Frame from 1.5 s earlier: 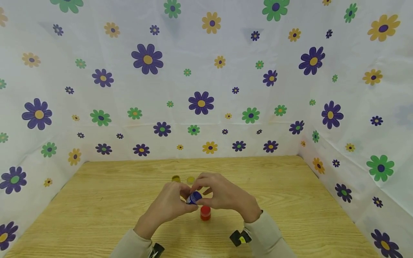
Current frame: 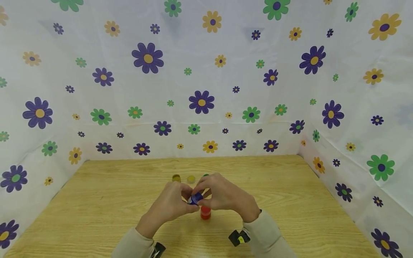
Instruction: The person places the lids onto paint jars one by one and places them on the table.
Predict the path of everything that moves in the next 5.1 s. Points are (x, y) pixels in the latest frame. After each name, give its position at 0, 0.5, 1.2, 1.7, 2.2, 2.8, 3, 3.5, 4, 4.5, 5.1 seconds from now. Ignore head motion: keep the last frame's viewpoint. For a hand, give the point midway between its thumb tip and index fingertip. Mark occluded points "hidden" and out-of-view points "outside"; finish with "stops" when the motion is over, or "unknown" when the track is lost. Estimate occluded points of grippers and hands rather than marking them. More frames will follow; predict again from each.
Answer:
blue paint jar: (192, 201) (185, 204) (185, 210) stops
blue jar lid: (197, 197) (187, 200) (185, 206) (185, 206) (185, 206) (185, 206) (185, 206) (185, 206) hidden hidden hidden
yellow paint jar: (177, 178) (177, 178) (177, 178) (177, 178) (175, 178) (173, 180) (173, 181) (176, 184) (186, 193) (191, 197) (191, 199)
yellow jar lid: (191, 179) (191, 179) (191, 179) (191, 179) (191, 179) (192, 176) (192, 175) (193, 173) (211, 187) (207, 188) (197, 196)
left hand: (193, 200) (182, 202) (182, 207) (167, 180) (174, 179) (173, 182) (173, 182) (177, 186) (186, 195) (190, 198) (192, 199)
right hand: (189, 196) (201, 182) (203, 182) (195, 182) (186, 174) (183, 175) (183, 176) (186, 175) (200, 187) (197, 189) (190, 195)

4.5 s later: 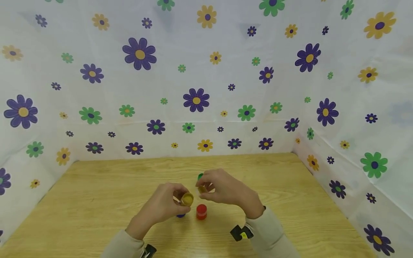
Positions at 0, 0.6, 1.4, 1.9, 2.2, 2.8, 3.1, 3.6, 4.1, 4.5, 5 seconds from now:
yellow jar lid: (203, 188) (192, 197) stops
right hand: (192, 189) (185, 196) stops

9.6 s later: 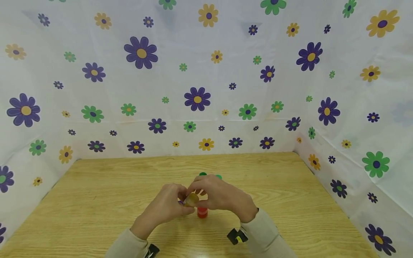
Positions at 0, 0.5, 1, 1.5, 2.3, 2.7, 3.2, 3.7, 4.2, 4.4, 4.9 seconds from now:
yellow paint jar: (188, 201) (188, 202) (188, 201) (189, 202) (188, 201) (188, 201) (188, 202) (188, 201) (188, 203) (188, 201) (172, 189)
yellow jar lid: (194, 198) (193, 197) (193, 197) (194, 198) (192, 198) (193, 198) (193, 198) (193, 197) (193, 199) (193, 197) (174, 186)
left hand: (188, 201) (188, 201) (188, 201) (188, 201) (188, 201) (188, 201) (188, 202) (188, 201) (188, 201) (188, 200) (172, 188)
right hand: (185, 197) (185, 197) (185, 195) (185, 198) (184, 196) (185, 199) (184, 197) (184, 197) (184, 200) (184, 197) (197, 177)

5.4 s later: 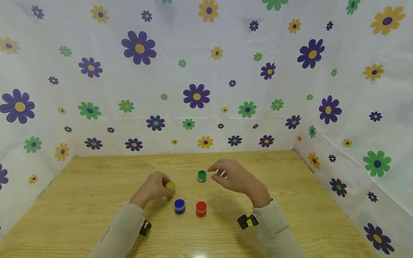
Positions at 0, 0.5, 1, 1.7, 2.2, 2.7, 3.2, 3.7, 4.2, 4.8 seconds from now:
green paint jar: (202, 176) (202, 176) (203, 175) (204, 175) (192, 165) (186, 183) (191, 192) (192, 195) (192, 197) (194, 199)
green jar lid: (217, 177) (217, 177) (217, 177) (217, 177) (217, 176) (217, 182) (209, 184) (198, 188) (197, 192) (197, 193)
left hand: (169, 187) (189, 170) (196, 172) (196, 173) (188, 167) (184, 184) (189, 191) (192, 192) (192, 195) (193, 198)
right hand: (204, 172) (207, 171) (207, 172) (207, 173) (206, 173) (209, 179) (200, 182) (189, 189) stops

